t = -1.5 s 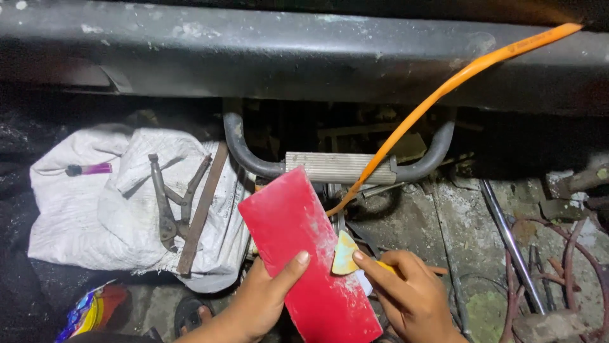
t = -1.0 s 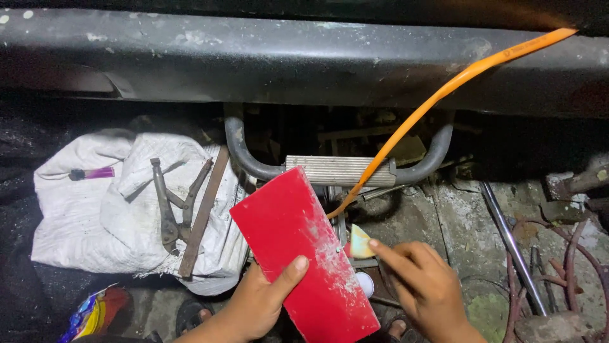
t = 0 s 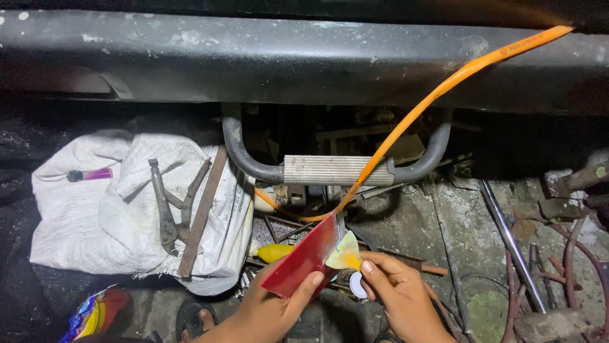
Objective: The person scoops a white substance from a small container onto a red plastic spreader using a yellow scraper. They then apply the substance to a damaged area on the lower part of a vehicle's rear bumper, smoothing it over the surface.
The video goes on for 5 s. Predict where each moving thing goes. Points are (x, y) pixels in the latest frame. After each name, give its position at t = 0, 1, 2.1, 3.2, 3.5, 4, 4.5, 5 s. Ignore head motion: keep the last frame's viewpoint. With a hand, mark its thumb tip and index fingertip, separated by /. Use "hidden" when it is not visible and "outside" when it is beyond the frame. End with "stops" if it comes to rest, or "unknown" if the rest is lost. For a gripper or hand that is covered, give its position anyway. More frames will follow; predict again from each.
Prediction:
red rectangular plastic spreader: (306, 263) (309, 268) (294, 248) (312, 268) (309, 264) (308, 269) (302, 260) (298, 257)
yellow scraper: (351, 259) (357, 263) (350, 257) (349, 265) (353, 261) (358, 261) (380, 240) (353, 258)
left hand: (321, 275)/(316, 261) (296, 251)/(306, 232) (306, 259)/(307, 244) (325, 284)/(328, 270) (315, 263)/(322, 262) (302, 259)/(312, 250) (302, 258)/(312, 252) (314, 274)/(308, 255)
right hand: (365, 265)/(350, 257) (377, 275)/(361, 256) (363, 263)/(350, 255) (362, 266)/(351, 255) (368, 267)/(357, 252) (377, 281)/(363, 258) (395, 265)/(390, 238) (367, 265)/(357, 253)

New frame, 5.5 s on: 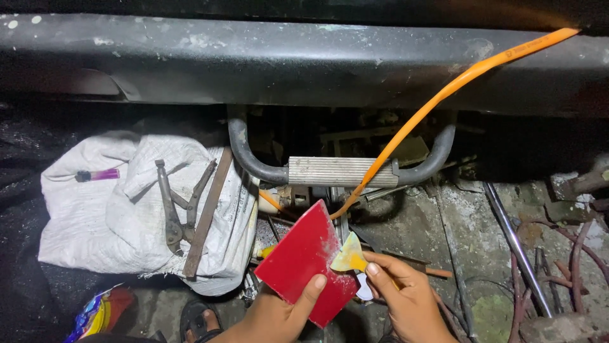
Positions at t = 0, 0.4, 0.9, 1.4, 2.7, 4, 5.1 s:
red rectangular plastic spreader: (308, 263) (308, 260) (308, 257) (296, 233) (317, 262) (301, 240) (308, 257)
yellow scraper: (357, 260) (356, 257) (345, 254) (370, 230) (345, 251) stops
left hand: (322, 283)/(320, 265) (327, 276)/(325, 276) (305, 243)/(313, 244) (297, 229)/(302, 228) (323, 264)/(330, 262) (314, 255)/(319, 254) (305, 244)/(314, 238)
right hand: (371, 268)/(360, 255) (372, 265)/(359, 255) (362, 275)/(350, 252) (386, 245)/(378, 228) (357, 256)/(348, 250) (360, 261)/(350, 253) (363, 275)/(348, 253)

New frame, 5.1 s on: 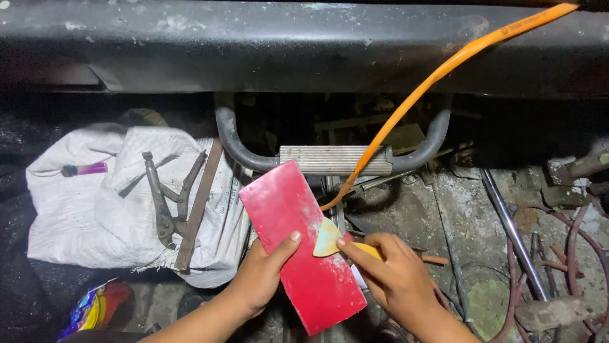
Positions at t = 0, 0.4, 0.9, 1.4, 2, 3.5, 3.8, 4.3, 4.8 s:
red rectangular plastic spreader: (302, 247) (290, 233) (290, 232) (301, 242) (301, 243) (303, 252) (296, 242) (292, 233) (296, 237)
yellow scraper: (342, 244) (357, 229) (341, 240) (342, 242) (349, 227) (345, 242) (362, 225) (341, 240) (339, 240)
left hand: (298, 234)/(307, 228) (287, 226)/(295, 226) (299, 240)/(306, 237) (310, 252)/(316, 249) (301, 238)/(308, 247) (292, 235)/(304, 220) (286, 230)/(296, 222) (304, 245)/(309, 250) (308, 252)/(312, 259)
right hand: (357, 264)/(342, 242) (380, 247)/(366, 228) (355, 249)/(346, 243) (356, 250)/(350, 244) (367, 242)/(356, 228) (368, 259)/(349, 242) (394, 247)/(367, 222) (354, 248)/(345, 237) (353, 248)/(342, 238)

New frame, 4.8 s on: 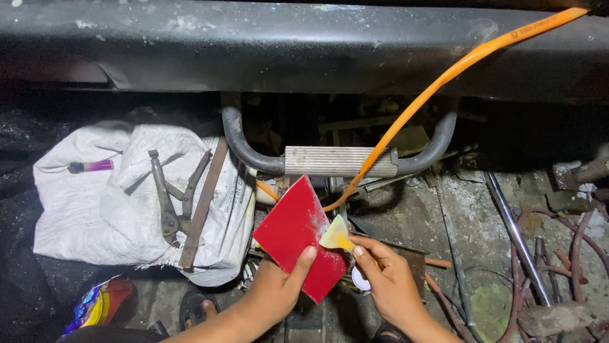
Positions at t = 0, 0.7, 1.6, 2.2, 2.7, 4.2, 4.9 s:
red rectangular plastic spreader: (301, 238) (304, 244) (310, 255) (306, 250) (299, 233) (288, 195) (288, 154)
yellow scraper: (343, 241) (341, 244) (348, 244) (361, 234) (349, 237) (368, 188) (408, 55)
left hand: (313, 253)/(316, 260) (318, 259)/(320, 252) (300, 240)/(307, 228) (297, 238)/(304, 229) (309, 245)/(317, 243) (283, 189)/(295, 189) (281, 145)/(291, 140)
right hand: (357, 250)/(346, 240) (352, 254)/(344, 244) (372, 260)/(353, 240) (388, 252)/(366, 229) (365, 248)/(356, 235) (377, 207)/(370, 199) (411, 83)/(414, 54)

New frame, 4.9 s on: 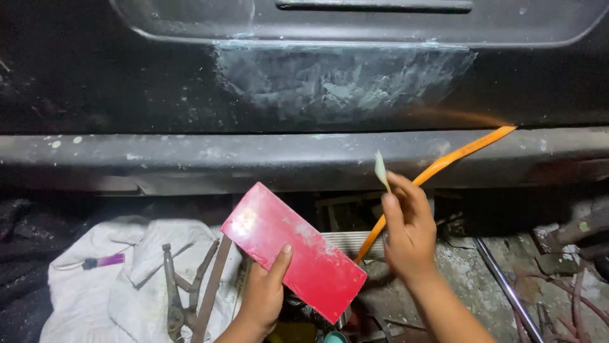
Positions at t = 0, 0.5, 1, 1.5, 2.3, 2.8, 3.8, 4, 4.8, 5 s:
yellow scraper: (384, 178) (358, 108) (349, 98) (341, 101) (360, 107) (356, 103) (385, 144) (372, 135) (358, 102) (356, 100)
left hand: (288, 246)/(295, 238) (294, 248)/(304, 243) (296, 249)/(305, 246) (295, 249)/(306, 249) (295, 253)/(304, 253) (295, 252)/(305, 255) (298, 248)/(305, 251) (300, 248)/(308, 251) (299, 249)/(304, 250) (298, 249)/(302, 249)
right hand: (389, 199)/(388, 177) (375, 136)/(360, 108) (366, 132)/(346, 98) (357, 138)/(335, 103) (376, 144)/(353, 108) (373, 131)/(350, 104) (384, 163)/(387, 150) (381, 145)/(378, 144) (364, 109)/(364, 121) (362, 107)/(361, 120)

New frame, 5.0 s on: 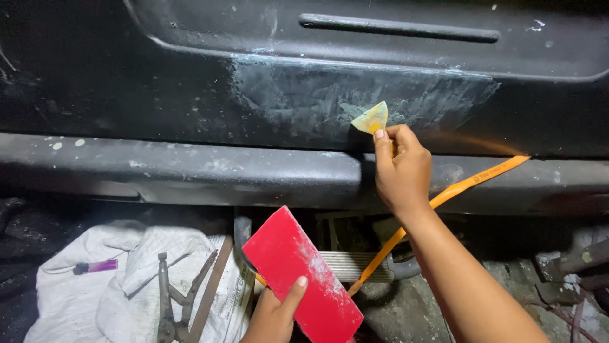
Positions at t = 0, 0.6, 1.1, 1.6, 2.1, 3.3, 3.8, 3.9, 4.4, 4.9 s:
red rectangular plastic spreader: (303, 279) (301, 282) (290, 289) (314, 332) outside outside outside outside outside outside
yellow scraper: (375, 125) (364, 118) (354, 201) (396, 319) outside outside outside outside outside outside
left hand: (305, 276)/(307, 274) (305, 281)/(305, 278) (291, 287)/(298, 284) (313, 321)/(316, 314) outside/(324, 334) outside outside outside outside/(313, 342) outside/(312, 338)
right hand: (380, 132)/(378, 145) (369, 125)/(368, 140) (364, 214)/(350, 213) (404, 338)/(396, 324) outside outside outside outside outside outside

